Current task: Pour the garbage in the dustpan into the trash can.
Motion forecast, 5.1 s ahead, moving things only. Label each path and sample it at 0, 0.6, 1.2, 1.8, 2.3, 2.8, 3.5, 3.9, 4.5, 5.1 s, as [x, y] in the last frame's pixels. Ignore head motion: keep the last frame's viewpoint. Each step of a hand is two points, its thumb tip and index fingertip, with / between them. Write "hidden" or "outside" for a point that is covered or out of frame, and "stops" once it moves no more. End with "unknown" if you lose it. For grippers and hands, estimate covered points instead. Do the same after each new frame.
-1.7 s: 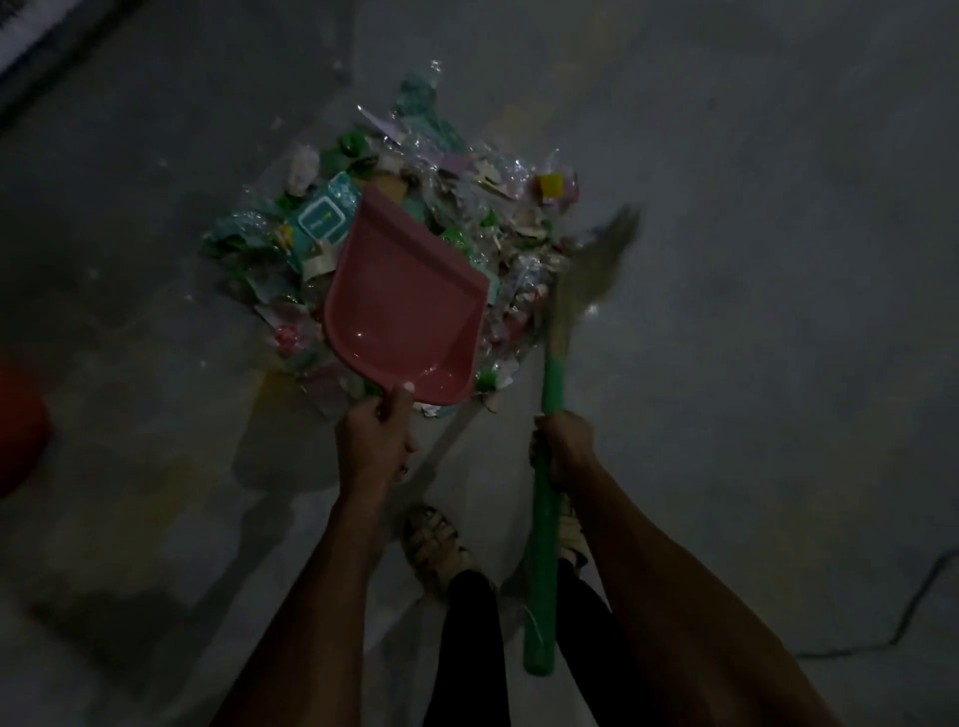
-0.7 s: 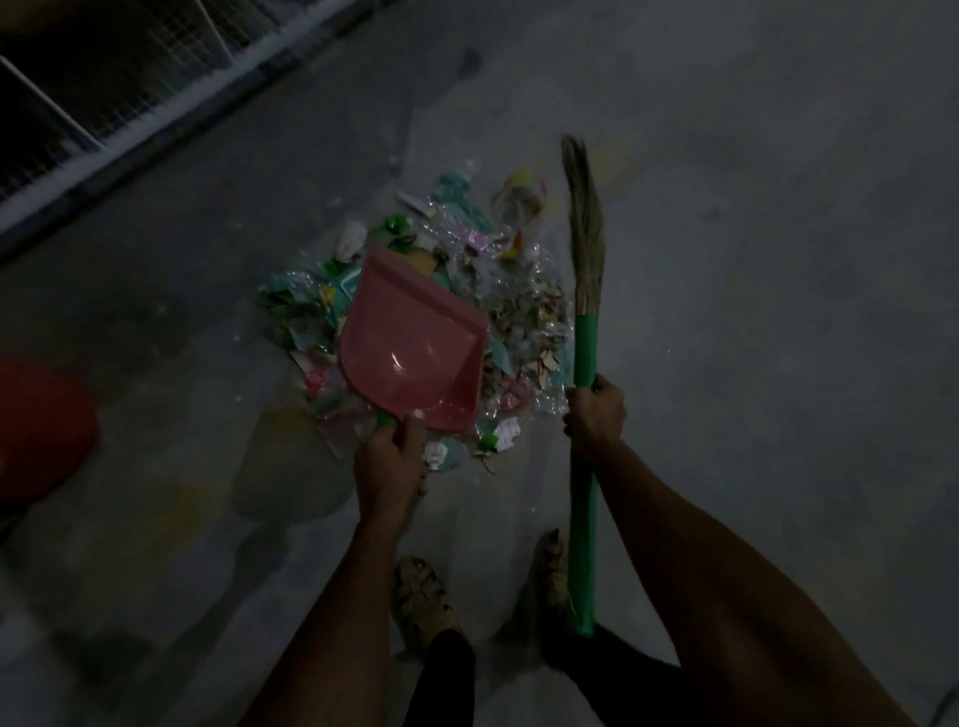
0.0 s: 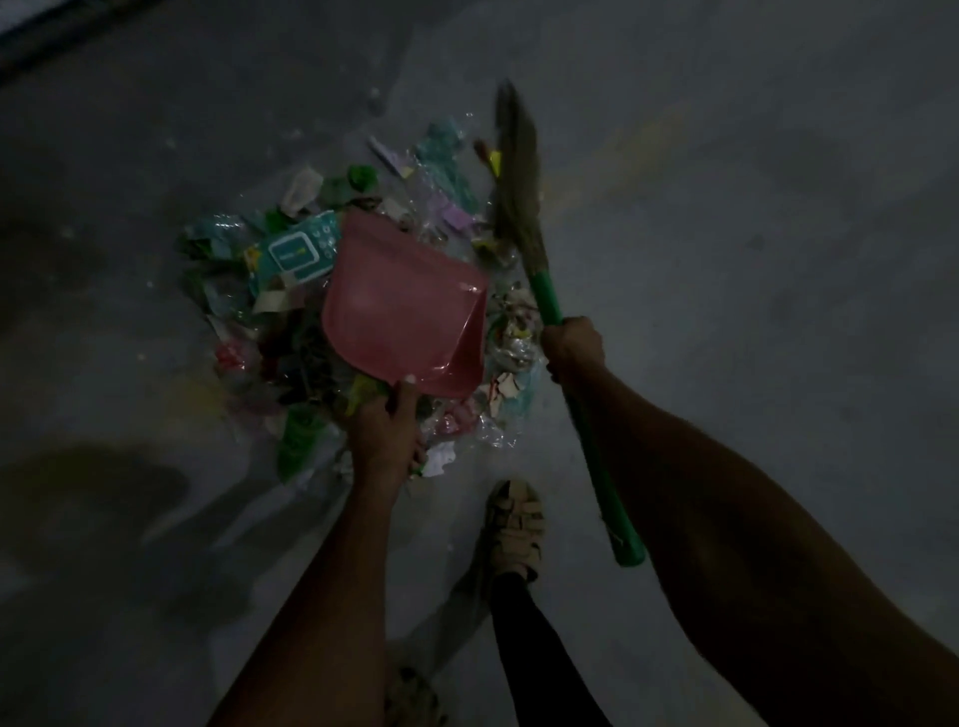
red plastic dustpan: [406, 307] [282, 468] [314, 574] [310, 562] [308, 560] [311, 540] [341, 519] [345, 520] [368, 515] [378, 523]
grass broom with green handle: [548, 307] [465, 427] [413, 451] [393, 407] [407, 417] [443, 461] [458, 444] [491, 446] [463, 475] [453, 455]
pile of mixed wrappers and scraps: [315, 300] [390, 300] [390, 300] [390, 300] [390, 300] [389, 332] [383, 373] [380, 409] [380, 366] [359, 335]
teal wet-wipes packet: [295, 252] [295, 252] [295, 252] [295, 252] [295, 252] [295, 326] [297, 400] [297, 400] [285, 419] [227, 445]
bunch of green, yellow and clear wrappers: hidden hidden [373, 383] [373, 383] [373, 383] [381, 412] [380, 433] [382, 449] [362, 471] [359, 471]
left hand: [411, 376]/[418, 420] [315, 563]/[304, 578] [322, 646]/[308, 651] [299, 627]/[286, 614] [317, 609]/[287, 578] [316, 572]/[294, 549] [339, 549]/[317, 538] [341, 551]/[319, 531] [355, 531]/[334, 524] [365, 541]/[347, 526]
right hand: [548, 334]/[553, 337] [463, 472]/[477, 458] [412, 489]/[426, 467] [394, 435]/[408, 421] [407, 440]/[428, 425] [444, 492]/[460, 464] [466, 474]/[472, 452] [493, 476]/[503, 459] [479, 504]/[479, 489] [468, 485]/[472, 468]

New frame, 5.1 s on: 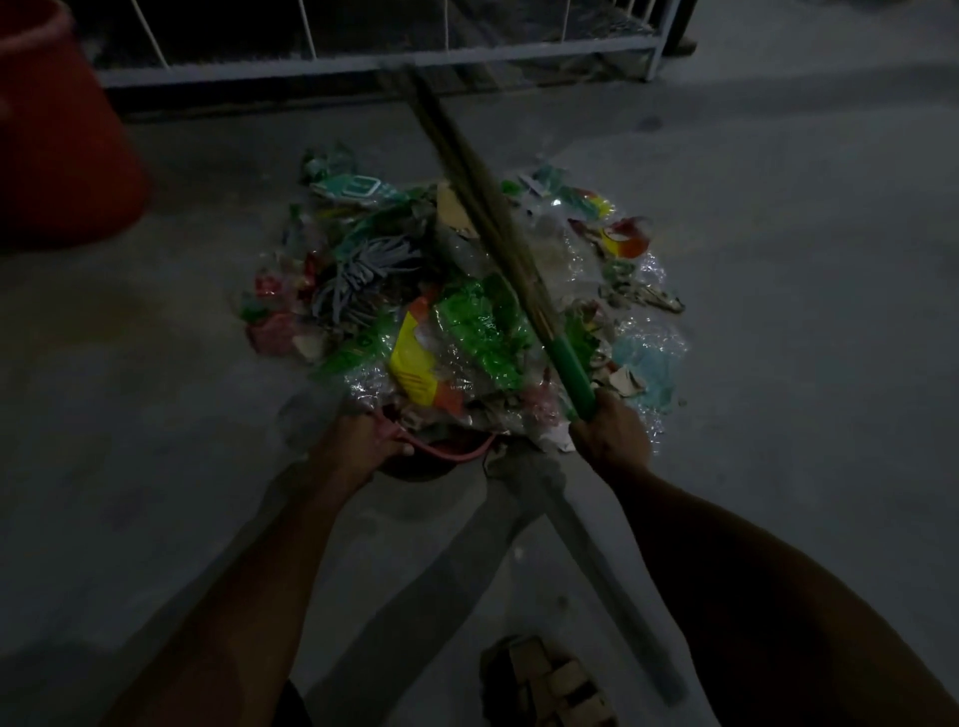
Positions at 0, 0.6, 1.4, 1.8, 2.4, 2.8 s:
red plastic dustpan: [439, 445] [465, 419] outside hidden hidden hidden
grass broom with green handle: [569, 375] [533, 385] outside hidden hidden hidden
bunch of green, yellow and clear wrappers: [450, 348] [441, 343] outside hidden hidden hidden
left hand: [414, 457]/[394, 440] [439, 425]/[425, 422] outside unknown
right hand: [580, 427]/[589, 410] [527, 421]/[549, 421] outside unknown

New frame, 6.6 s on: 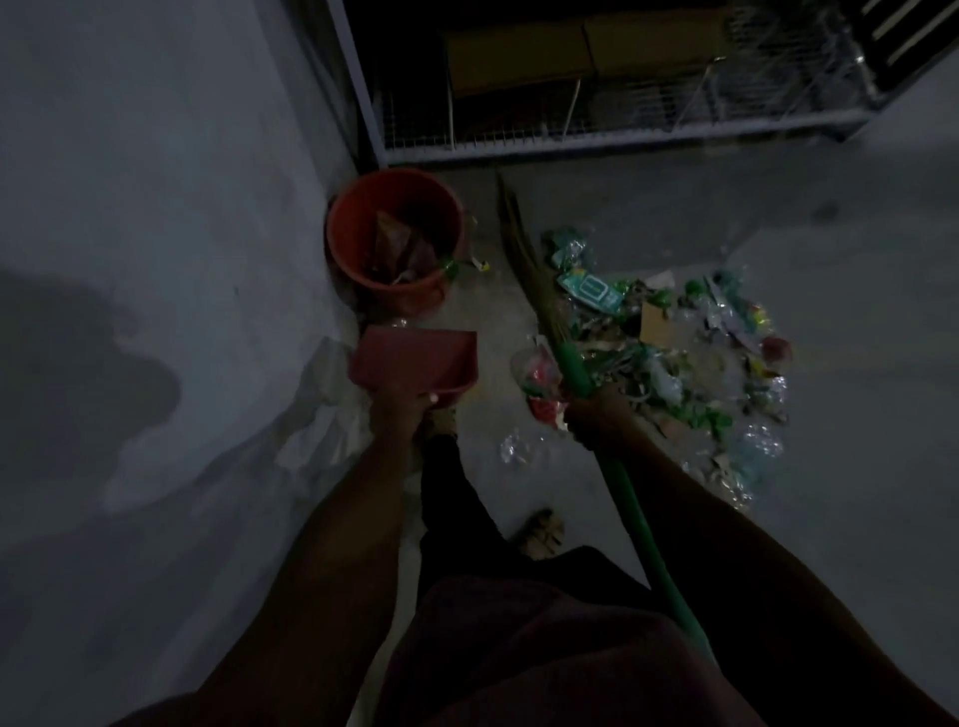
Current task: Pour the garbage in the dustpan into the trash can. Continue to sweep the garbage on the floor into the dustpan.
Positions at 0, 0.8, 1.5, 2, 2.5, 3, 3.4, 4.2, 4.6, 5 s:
red plastic dustpan: [415, 363] [373, 456] [446, 403] [489, 406] [529, 418] [599, 441] [617, 444] [495, 447] [508, 459] [548, 518]
grass broom with green handle: [577, 375] [460, 418] [564, 434] [582, 460] [600, 445] [708, 483] [744, 486] [580, 477] [589, 505] [652, 554]
pile of mixed wrappers and scraps: [667, 360] [667, 360] [646, 367] [662, 375] [668, 376] [732, 391] [805, 426] [779, 404] stops
left hand: [446, 390]/[406, 392] [405, 484]/[373, 496] [463, 442]/[434, 446] [491, 455]/[472, 450] [535, 466]/[516, 467] [599, 487]/[580, 487] [614, 490]/[593, 490] [505, 493]/[483, 497] [519, 507]/[503, 505] [566, 560]/[548, 564]
right hand: [564, 409]/[575, 413] [465, 437]/[476, 434] [560, 441]/[559, 456] [577, 474]/[571, 494] [596, 450]/[599, 462] [700, 487]/[697, 503] [738, 493]/[724, 508] [581, 503]/[588, 498] [593, 529]/[595, 524] [660, 580]/[664, 578]

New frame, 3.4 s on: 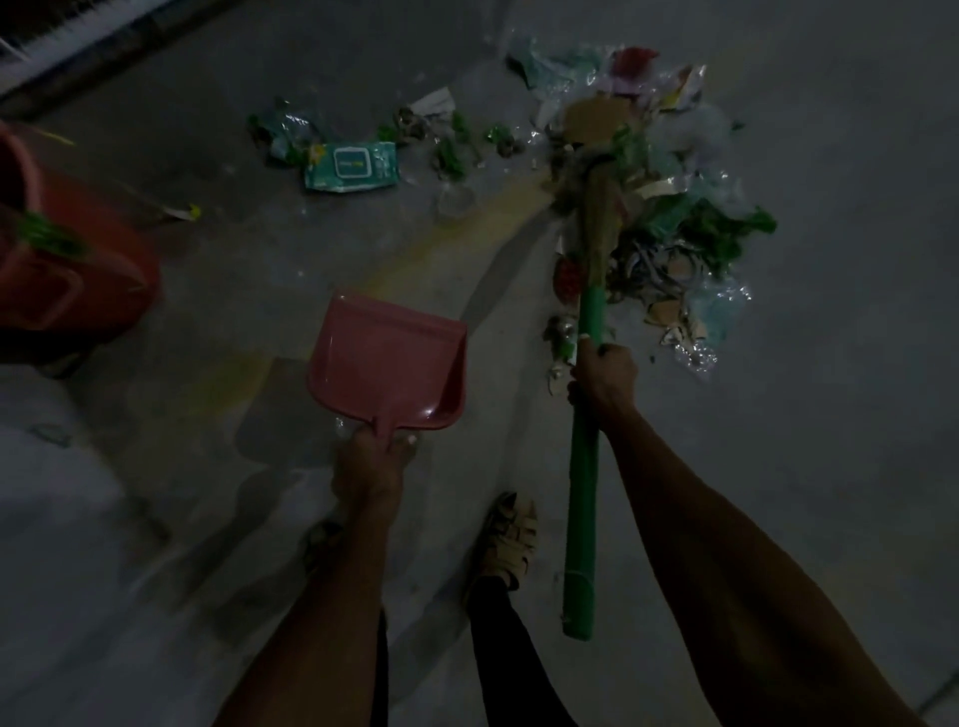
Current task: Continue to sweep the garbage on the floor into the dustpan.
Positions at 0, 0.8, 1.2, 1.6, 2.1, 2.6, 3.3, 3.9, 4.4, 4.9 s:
red plastic dustpan: [388, 363] [205, 469] [228, 478] [341, 523] [365, 453] [171, 381] [80, 319] [58, 334] [88, 289] [131, 250]
grass broom with green handle: [590, 322] [380, 432] [410, 462] [531, 473] [578, 408] [331, 325] [188, 260] [119, 221] [167, 202] [322, 224]
teal wet-wipes packet: [351, 165] [351, 165] [351, 165] [351, 165] [351, 165] [351, 165] [351, 165] [351, 165] [351, 165] [450, 182]
left hand: [411, 431]/[387, 446] [251, 528]/[229, 550] [280, 537]/[264, 545] [393, 567]/[377, 582] [409, 516]/[387, 520] [195, 472]/[178, 473] [98, 395]/[87, 398] [83, 396]/[80, 416] [108, 355]/[90, 369] [139, 320]/[127, 319]
right hand: [586, 337]/[582, 365] [391, 470]/[410, 451] [425, 494]/[435, 480] [550, 502]/[559, 492] [576, 446]/[593, 448] [327, 359]/[351, 360] [200, 285]/[225, 279] [130, 253]/[151, 246] [173, 234]/[191, 236] [306, 243]/[318, 266]

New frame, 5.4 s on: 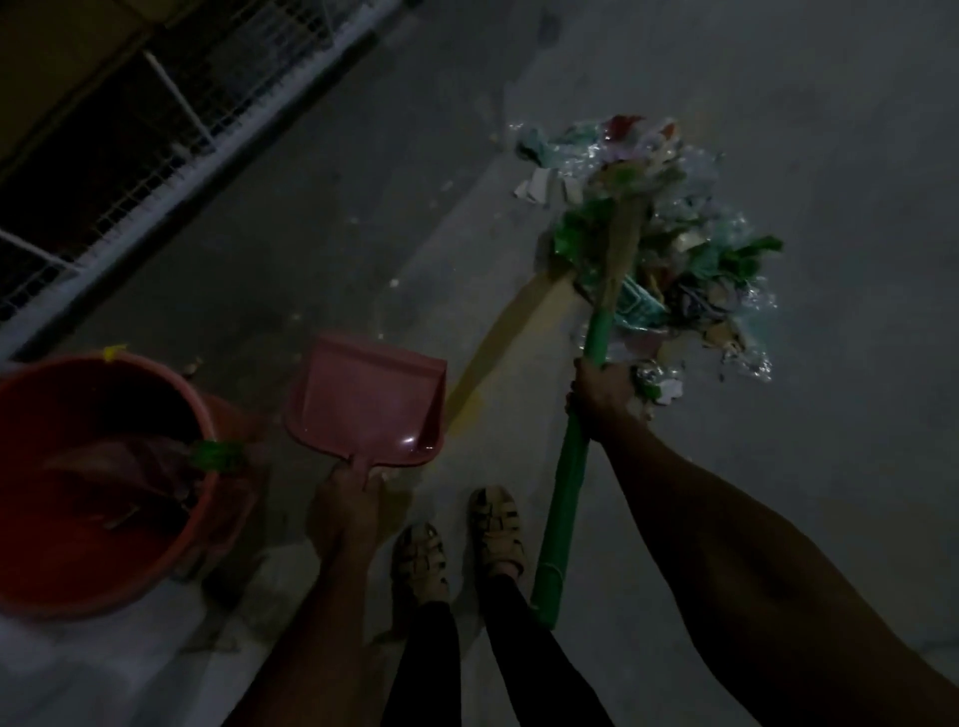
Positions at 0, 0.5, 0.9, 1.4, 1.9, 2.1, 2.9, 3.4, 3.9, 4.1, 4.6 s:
red plastic dustpan: [369, 402] [497, 365] [642, 414] [698, 358] [657, 213] [656, 158] [577, 82] [453, 65] [432, 51] [429, 63] [492, 75]
grass broom with green handle: [596, 342] [726, 386] [840, 436] [826, 497] [759, 413] [655, 358] [569, 278] [548, 188] [536, 106] [506, 126] [555, 178]
pile of mixed wrappers and scraps: [652, 247] [653, 233] [653, 233] [653, 233] [653, 233] [653, 233] [653, 233] [653, 233] [653, 233] [653, 233] [669, 227]
teal wet-wipes packet: [637, 304] [609, 300] stops
left hand: [383, 480]/[365, 474] [505, 445]/[482, 451] [644, 484]/[617, 501] [680, 420]/[653, 422] [600, 249]/[578, 245] [600, 188]/[578, 186] [529, 97]/[510, 96] [411, 80]/[399, 80] [399, 72]/[387, 72] [399, 82]/[387, 85] [456, 99]/[443, 99]
right hand: [580, 362]/[581, 377] [710, 410]/[704, 424] [815, 458]/[830, 467] [818, 504]/[803, 516] [733, 404]/[736, 410] [638, 350]/[638, 348] [556, 263]/[556, 279] [523, 176]/[518, 185] [516, 113]/[536, 123] [494, 130]/[505, 153] [538, 182]/[534, 201]

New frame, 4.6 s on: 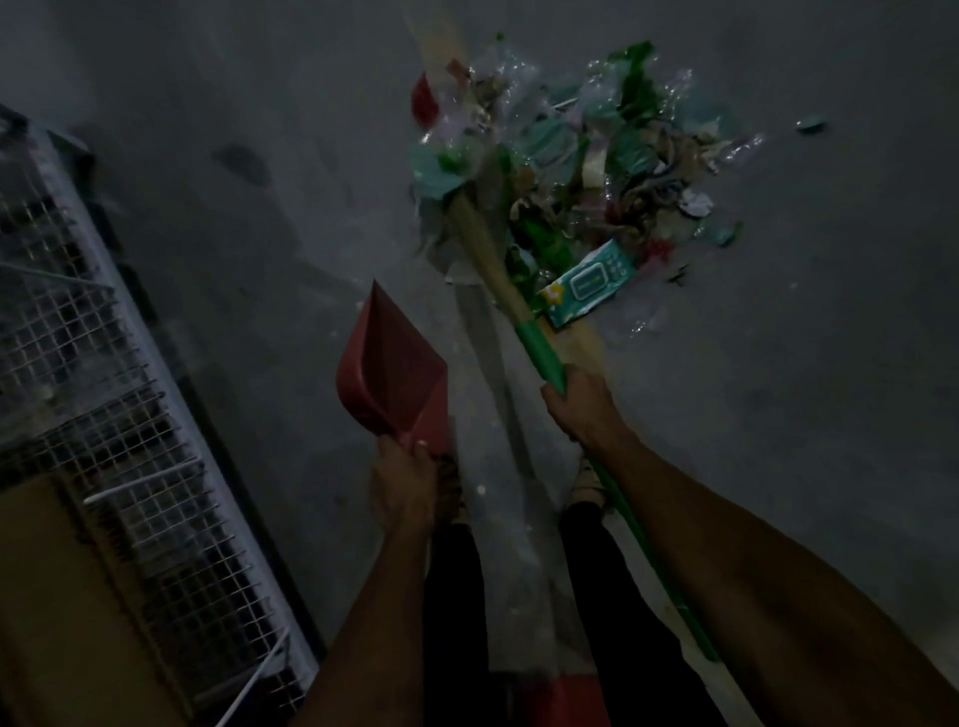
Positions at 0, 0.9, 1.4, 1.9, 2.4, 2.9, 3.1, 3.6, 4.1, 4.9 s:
red plastic dustpan: [393, 375] [620, 257] [721, 183] [771, 134] [669, 156] [504, 212] [432, 237] [416, 301] [500, 316] [628, 362]
grass broom with green handle: [544, 357] [810, 260] [860, 221] [846, 219] [811, 195] [617, 150] [524, 157] [536, 237] [635, 278] [711, 236]
pile of mixed wrappers and scraps: [569, 172] [580, 145] [580, 145] [580, 145] [580, 145] [580, 145] [565, 148] [560, 161] [583, 164] [560, 178]
left hand: [418, 444]/[402, 450] [641, 329]/[613, 339] [712, 254]/[684, 254] [780, 209]/[742, 218] [712, 214]/[686, 244] [562, 266]/[543, 300] [495, 289]/[477, 324] [479, 344]/[468, 369] [562, 371]/[547, 406] [650, 407]/[653, 418]
right hand: [545, 385]/[561, 396] [798, 294]/[811, 285] [836, 245]/[846, 241] [841, 245]/[839, 243] [808, 236]/[811, 212] [622, 187]/[634, 180] [529, 179]/[541, 199] [535, 255]/[547, 271] [642, 313]/[660, 319] [712, 261]/[727, 248]

